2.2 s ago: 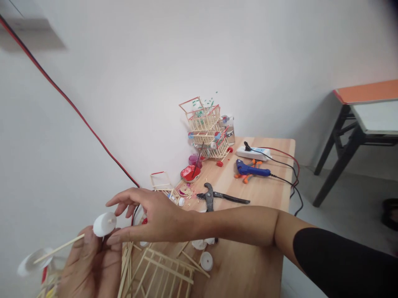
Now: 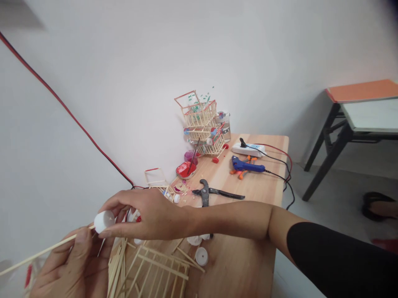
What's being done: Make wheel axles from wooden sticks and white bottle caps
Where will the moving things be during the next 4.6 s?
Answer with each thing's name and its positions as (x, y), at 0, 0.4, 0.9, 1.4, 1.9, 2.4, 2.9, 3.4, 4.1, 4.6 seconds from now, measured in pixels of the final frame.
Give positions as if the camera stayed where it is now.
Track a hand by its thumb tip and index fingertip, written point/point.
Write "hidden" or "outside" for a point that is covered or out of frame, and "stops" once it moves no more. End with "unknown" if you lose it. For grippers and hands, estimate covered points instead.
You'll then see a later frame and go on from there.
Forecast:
wooden stick axle with white caps: (50, 249) (50, 249) (50, 249) (47, 251) (43, 254) (37, 257) (23, 267) (19, 269) stops
left hand: (91, 227)/(89, 232) (89, 224)/(91, 232) (90, 224)/(90, 232) (87, 225)/(84, 233) (87, 225)/(83, 234) (85, 226)/(81, 234) (84, 227)/(80, 233) (90, 229)/(79, 229) (91, 229)/(80, 229) (85, 231)/(73, 232)
right hand: (89, 244)/(100, 217) (88, 244)/(100, 219) (89, 244)/(99, 218) (89, 250)/(95, 207) (95, 242)/(99, 214) (95, 242)/(100, 212) (92, 245)/(103, 214) (99, 241)/(99, 216) stops

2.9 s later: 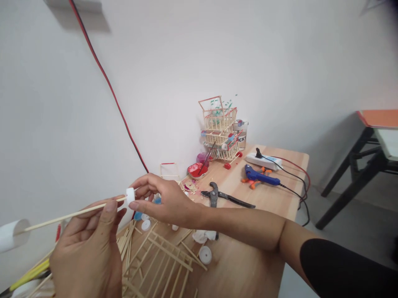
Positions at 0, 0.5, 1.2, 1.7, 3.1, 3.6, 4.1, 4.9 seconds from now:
left hand: (117, 196)/(110, 201) (121, 199)/(110, 198) (122, 198)/(111, 198) (117, 200)/(105, 199) (103, 200)/(97, 205) (106, 199)/(100, 204) stops
right hand: (121, 213)/(128, 190) (125, 211)/(126, 191) (125, 209)/(126, 191) (124, 210)/(124, 189) (143, 180)/(148, 193) (136, 189)/(149, 189) (145, 179)/(156, 184) (145, 173)/(157, 186)

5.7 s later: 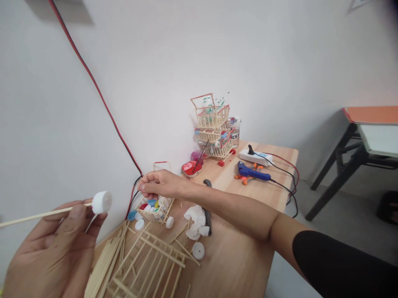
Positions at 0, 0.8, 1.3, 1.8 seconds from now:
wooden stick axle with white caps: (50, 214) (116, 199) (124, 200) (127, 200)
left hand: (92, 200)/(86, 207) (145, 200)/(137, 202) (153, 200)/(146, 201) unknown
right hand: (136, 190)/(140, 191) (139, 182)/(142, 187) (129, 203)/(141, 202) (131, 205)/(141, 203)

